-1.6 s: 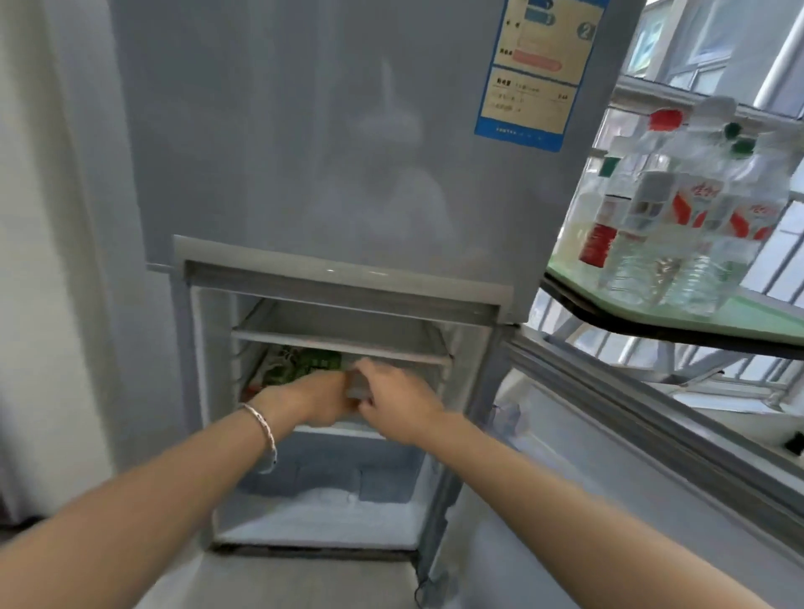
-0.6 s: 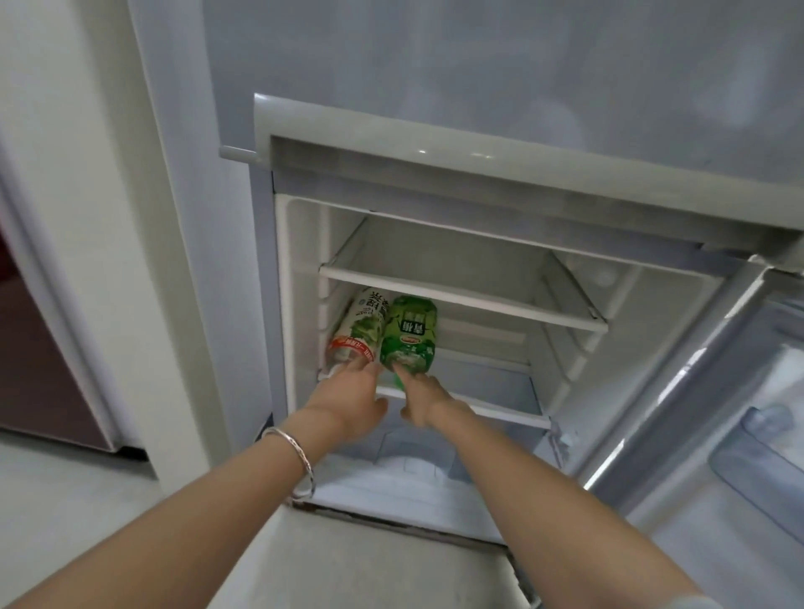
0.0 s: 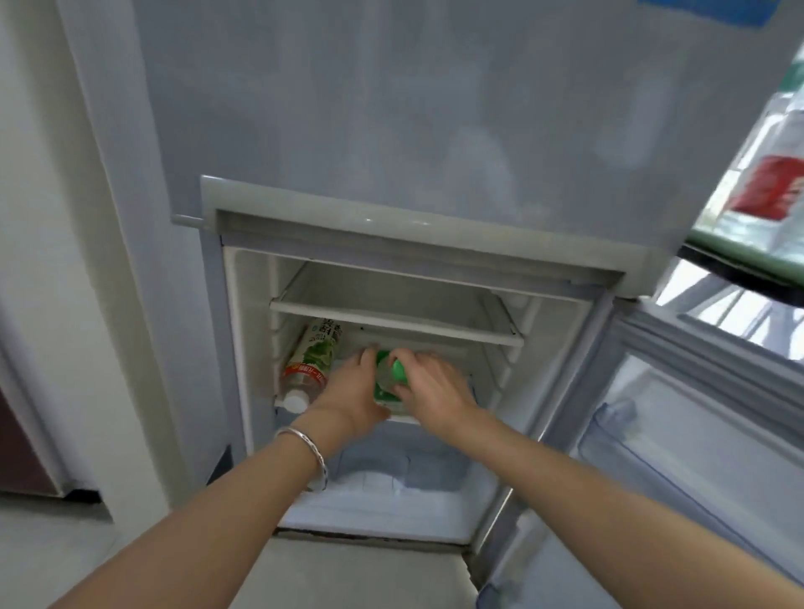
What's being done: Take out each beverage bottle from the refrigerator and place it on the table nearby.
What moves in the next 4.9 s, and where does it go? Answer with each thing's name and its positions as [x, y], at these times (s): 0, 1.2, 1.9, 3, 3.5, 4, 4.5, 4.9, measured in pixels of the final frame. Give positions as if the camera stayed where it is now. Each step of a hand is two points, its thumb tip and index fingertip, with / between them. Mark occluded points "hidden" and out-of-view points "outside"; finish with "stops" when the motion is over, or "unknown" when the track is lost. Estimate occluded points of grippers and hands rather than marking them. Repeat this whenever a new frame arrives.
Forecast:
green plum drink bottle with green cap: [388, 377] outside outside outside stops
white-labeled green grape tea bottle: [312, 358] [312, 358] [312, 358] [312, 358] [312, 358] [311, 351] [324, 358] [373, 363]
left hand: [386, 415]/[377, 354] outside outside [595, 302]/[578, 308] [366, 374]/[355, 363] [328, 401]/[290, 381] [326, 391]/[308, 411] [382, 400]/[370, 414]
right hand: [396, 385]/[393, 359] outside outside [609, 289]/[625, 305] [370, 375]/[365, 356] [336, 401]/[343, 369] [362, 429]/[367, 387] [381, 441]/[384, 396]

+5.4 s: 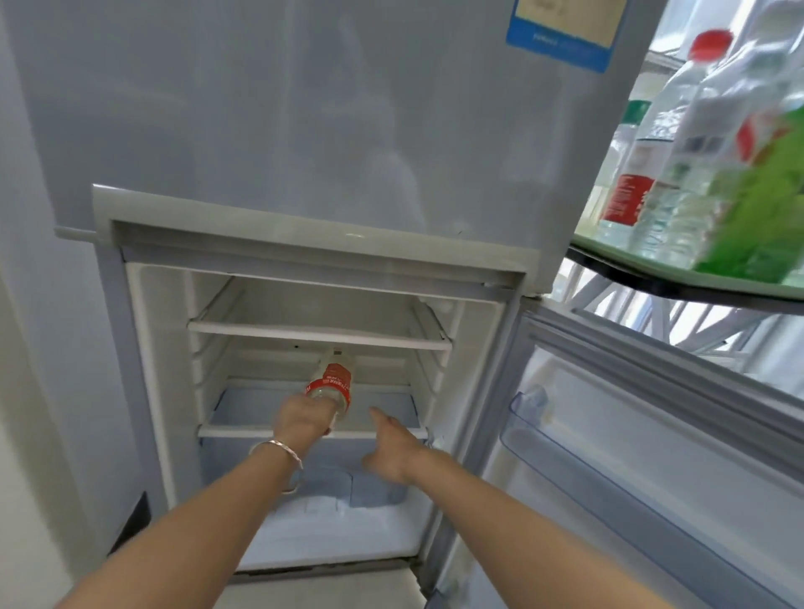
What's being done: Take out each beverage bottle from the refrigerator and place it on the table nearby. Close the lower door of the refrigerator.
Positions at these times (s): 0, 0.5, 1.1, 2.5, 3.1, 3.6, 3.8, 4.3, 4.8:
white-labeled green grape tea bottle: [332, 380] [369, 427] [624, 250] outside outside outside outside outside hidden
gray lower refrigerator door: [641, 477] [641, 477] [641, 477] [641, 477] [641, 477] [646, 580] [592, 559] [388, 542] [306, 483]
left hand: [335, 405]/[325, 414] [402, 334]/[367, 349] outside/[654, 93] outside [710, 355]/[703, 367] [734, 390]/[692, 398] [705, 395]/[675, 395] [565, 422]/[555, 376] [341, 317]/[361, 277]
right hand: [360, 464]/[372, 404] [362, 441]/[378, 384] [646, 249]/[607, 228] outside outside/[778, 352] [792, 406]/[734, 398] [724, 419]/[694, 419] [569, 398]/[560, 417] [398, 379]/[400, 321]

